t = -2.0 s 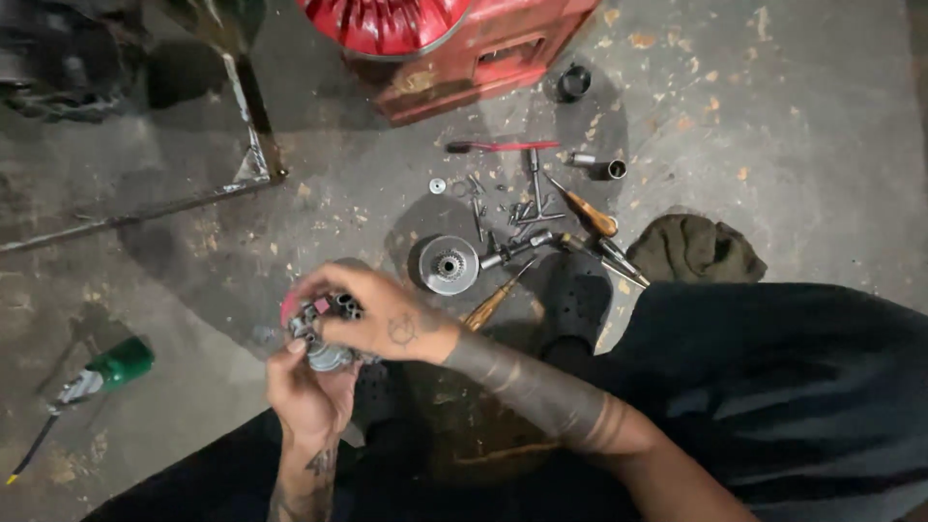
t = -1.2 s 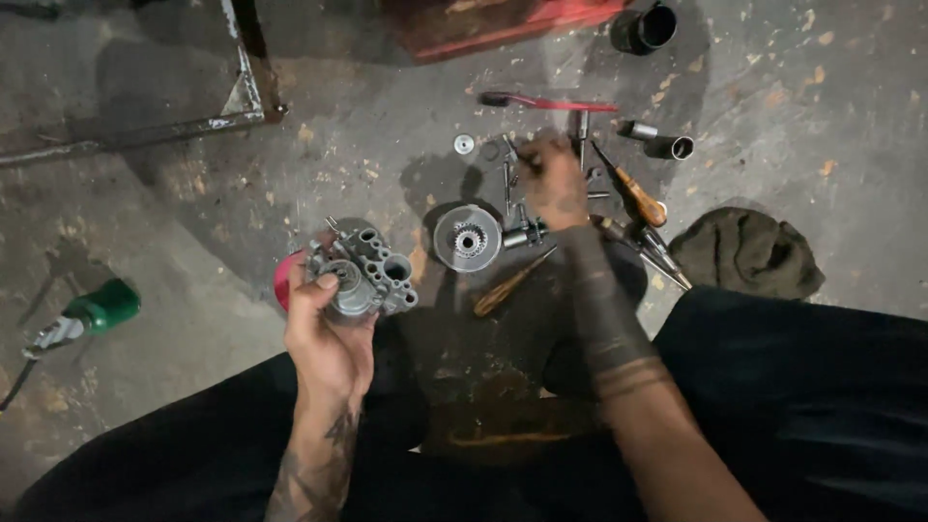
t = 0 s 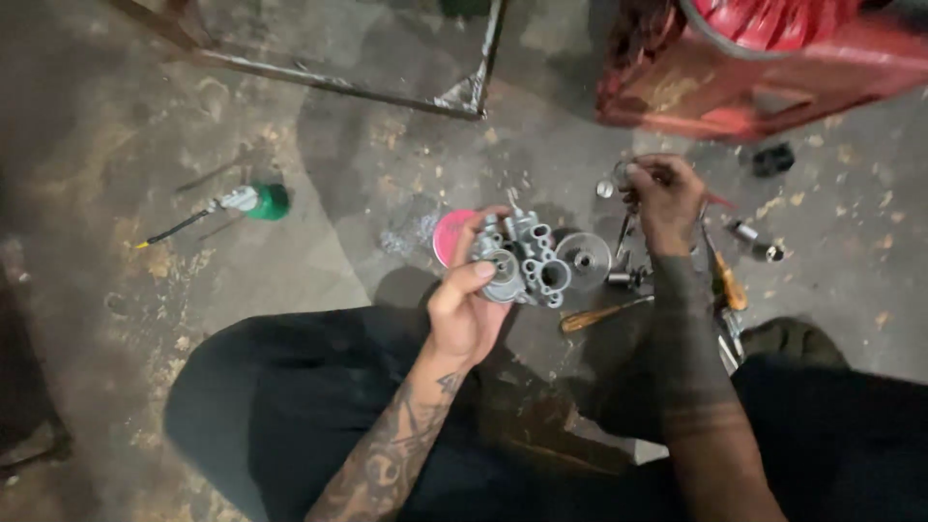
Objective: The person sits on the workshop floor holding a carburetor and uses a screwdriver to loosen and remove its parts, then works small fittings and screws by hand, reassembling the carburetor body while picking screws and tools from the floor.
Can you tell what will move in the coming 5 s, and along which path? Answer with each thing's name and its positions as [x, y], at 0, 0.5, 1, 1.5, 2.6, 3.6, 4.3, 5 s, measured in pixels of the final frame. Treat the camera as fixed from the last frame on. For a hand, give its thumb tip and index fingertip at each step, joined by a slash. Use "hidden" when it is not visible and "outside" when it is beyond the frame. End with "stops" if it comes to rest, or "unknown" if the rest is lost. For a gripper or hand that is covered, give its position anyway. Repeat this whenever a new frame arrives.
grey metal carburetor body: [519, 262] [579, 312] [606, 346] [600, 329] [616, 320] [610, 302] [603, 311] [447, 261]
small dark ring seal: [625, 173] [619, 230] [601, 398] [595, 379] [634, 383] [620, 370] [591, 315] [419, 266]
left hand: [491, 277]/[507, 207] [537, 335]/[560, 229] [574, 387]/[594, 244] [577, 361]/[594, 239] [587, 316]/[595, 225] [555, 289]/[585, 220] [554, 298]/[585, 222] [382, 259]/[434, 192]
right hand: [628, 169]/[642, 163] [718, 321]/[687, 323] [601, 382]/[613, 366] [602, 357]/[612, 343] [628, 345]/[628, 334] [611, 382]/[620, 322] [613, 404]/[638, 302] [586, 185]/[594, 150]

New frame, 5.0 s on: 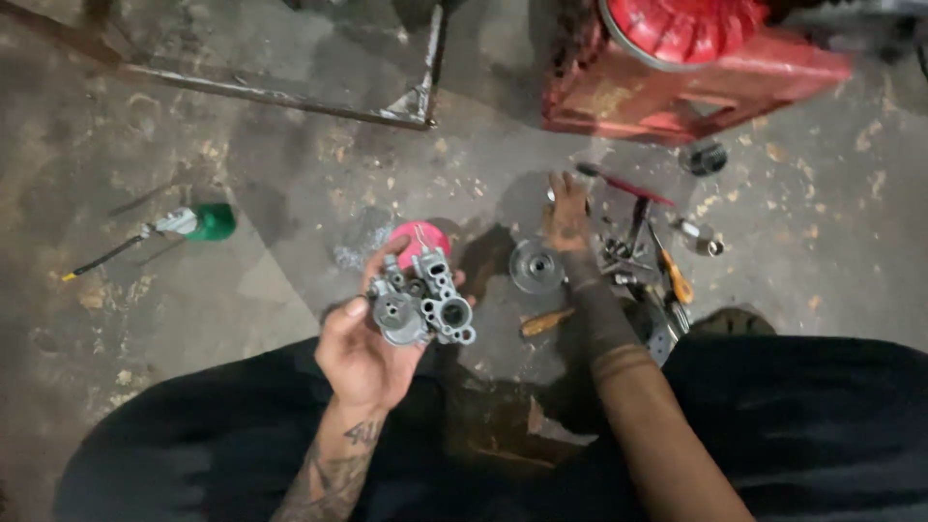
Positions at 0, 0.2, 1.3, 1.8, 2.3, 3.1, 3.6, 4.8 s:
grey metal carburetor body: [419, 302] [422, 291] [548, 319] [567, 309] [602, 322] [612, 350] [608, 349] [613, 367]
round silver cap: [551, 194] [560, 199] [688, 270] [641, 340] [678, 361] [636, 402] [611, 396] [643, 353]
small dark ring seal: [392, 310] [399, 299] [529, 302] [538, 290] [592, 309] hidden hidden [607, 328]
left hand: [354, 305]/[403, 233] [362, 295]/[401, 226] [481, 294]/[518, 238] [491, 286]/[538, 227] [544, 301]/[564, 223] [575, 328]/[587, 247] [553, 308]/[588, 261] [558, 310]/[601, 303]
right hand: [546, 206]/[551, 173] [558, 214]/[559, 194] [702, 300]/[733, 225] [633, 368]/[677, 309] [653, 379]/[718, 318] [615, 420]/[651, 395] [600, 431]/[612, 396] [651, 373]/[669, 317]

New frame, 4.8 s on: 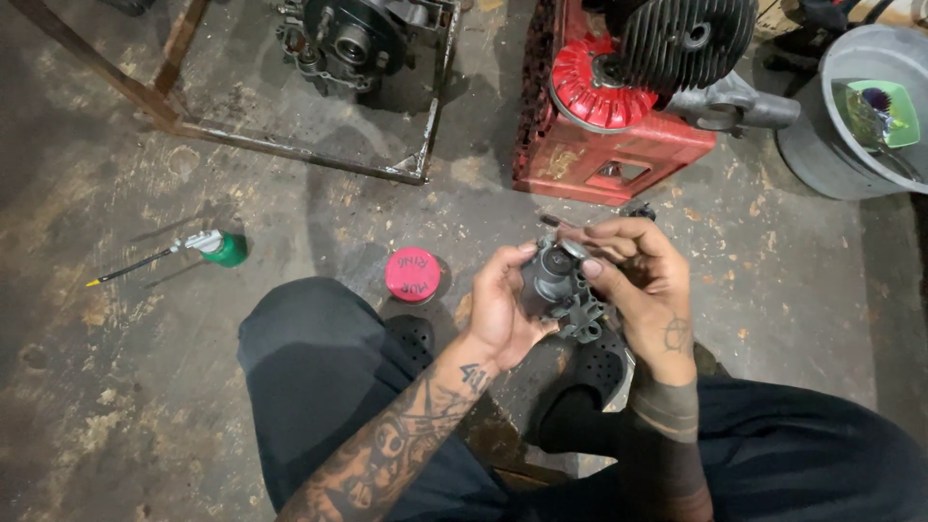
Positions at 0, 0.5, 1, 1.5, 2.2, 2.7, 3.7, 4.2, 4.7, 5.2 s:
round silver cap: [574, 249] [583, 242] [589, 245] [584, 247] [581, 247] [582, 246] [579, 244] [577, 248] [571, 256] [562, 264]
right hand: [580, 263]/[589, 229] [598, 259]/[612, 223] [600, 260]/[614, 224] [595, 262]/[610, 224] [596, 266]/[610, 227] [596, 265]/[610, 228] [581, 265]/[603, 224] [576, 267]/[599, 225] [562, 276]/[590, 233] [550, 286]/[575, 240]

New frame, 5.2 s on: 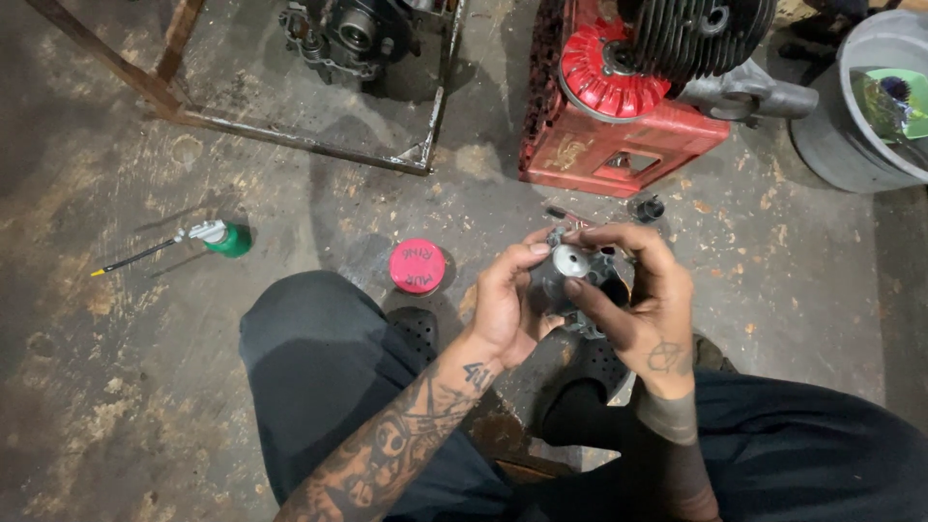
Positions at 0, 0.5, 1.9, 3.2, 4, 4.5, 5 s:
grey metal carburetor body: [574, 287] [578, 284] [454, 220] [458, 263] [530, 296] [562, 299] [572, 275]
round silver cap: [570, 261] [567, 259] [434, 215] [438, 258] [510, 284] [542, 287] [551, 256]
small metal screw: hidden hidden hidden [589, 254] [671, 224] hidden hidden
left hand: [539, 250]/[561, 226] [546, 251]/[562, 225] [434, 210]/[444, 200] [428, 249]/[447, 230] [506, 287]/[526, 241] [534, 289]/[558, 244] [541, 259]/[570, 223]
right hand: [557, 284]/[583, 236] [555, 283]/[579, 241] [575, 259]/[581, 251] [589, 254]/[598, 257] [674, 233]/[676, 221] [689, 223]/[690, 211] [583, 257]/[576, 245]

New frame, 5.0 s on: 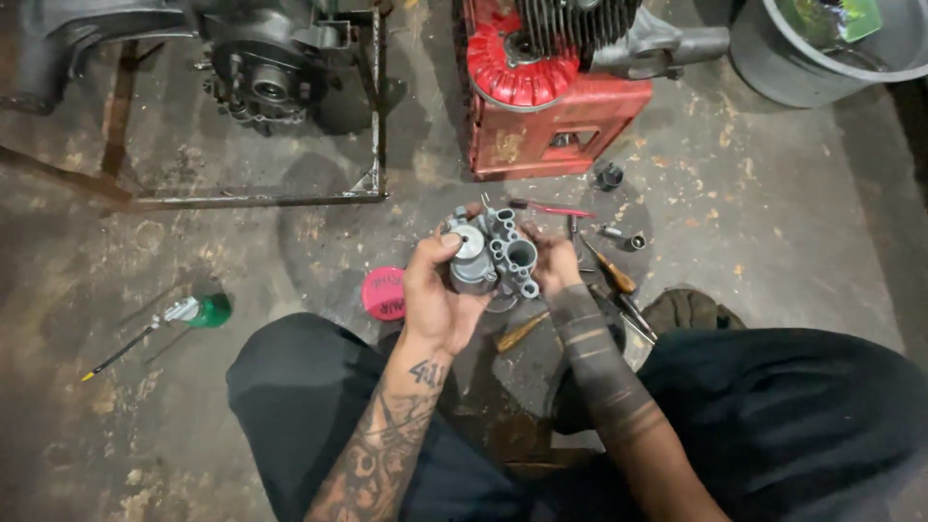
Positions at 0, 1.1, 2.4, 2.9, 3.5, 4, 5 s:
grey metal carburetor body: [490, 254] [496, 202] [535, 238] [528, 240] [529, 250] [534, 256] [549, 274]
round silver cap: [465, 241] [467, 186] [518, 243] [518, 244] [521, 242] [524, 242] [546, 255]
small metal screw: hidden [617, 140] [537, 229] [531, 229] [527, 233] [525, 235] [549, 245]
left hand: [454, 246]/[478, 205] [452, 183]/[484, 151] [511, 236]/[510, 181] [516, 236]/[508, 181] [527, 243]/[517, 195] [514, 225]/[528, 214] [534, 239]/[532, 234]
right hand: [541, 232]/[533, 223] [647, 127]/[617, 127] [548, 240]/[545, 226] [548, 241]/[536, 233] [538, 244]/[568, 239] [594, 190]/[602, 196] [573, 225]/[590, 252]

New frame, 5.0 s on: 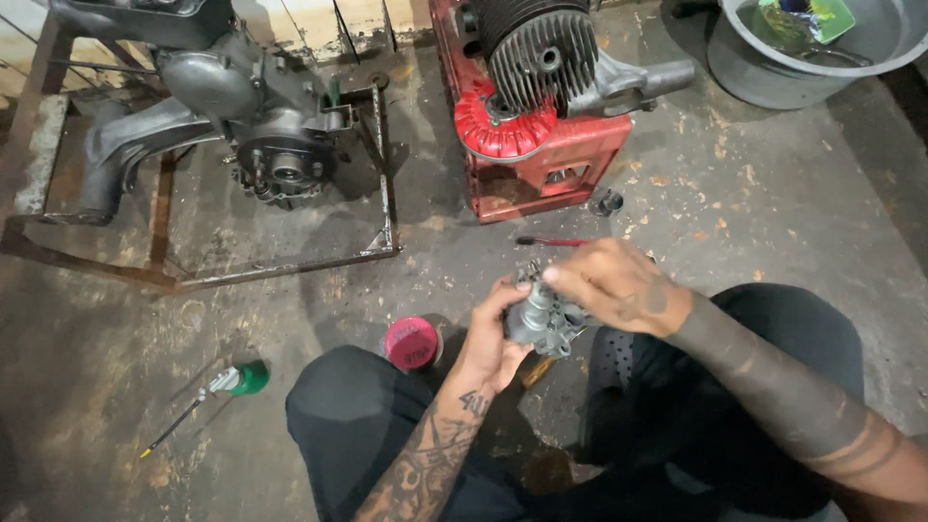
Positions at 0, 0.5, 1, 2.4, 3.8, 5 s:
grey metal carburetor body: [545, 315] [541, 316] [476, 294] [493, 273] [519, 256] [505, 254]
round silver cap: [539, 297] [532, 293] [454, 281] [482, 257] hidden hidden
small metal screw: [541, 287] [533, 283] [454, 276] [482, 252] hidden hidden
screwdriver with brown wooden handle: [539, 371] [539, 371] [539, 371] [553, 279] [582, 396] [506, 316]
left hand: [524, 284]/[525, 278] [513, 279]/[522, 283] [431, 287]/[446, 272] [451, 243]/[484, 236] [525, 243]/[510, 235] [520, 246]/[499, 237]
right hand: [553, 270]/[576, 292] [558, 257]/[590, 292] [606, 291]/[624, 295] [555, 271]/[553, 245] [690, 418]/[664, 353] [659, 305]/[638, 213]

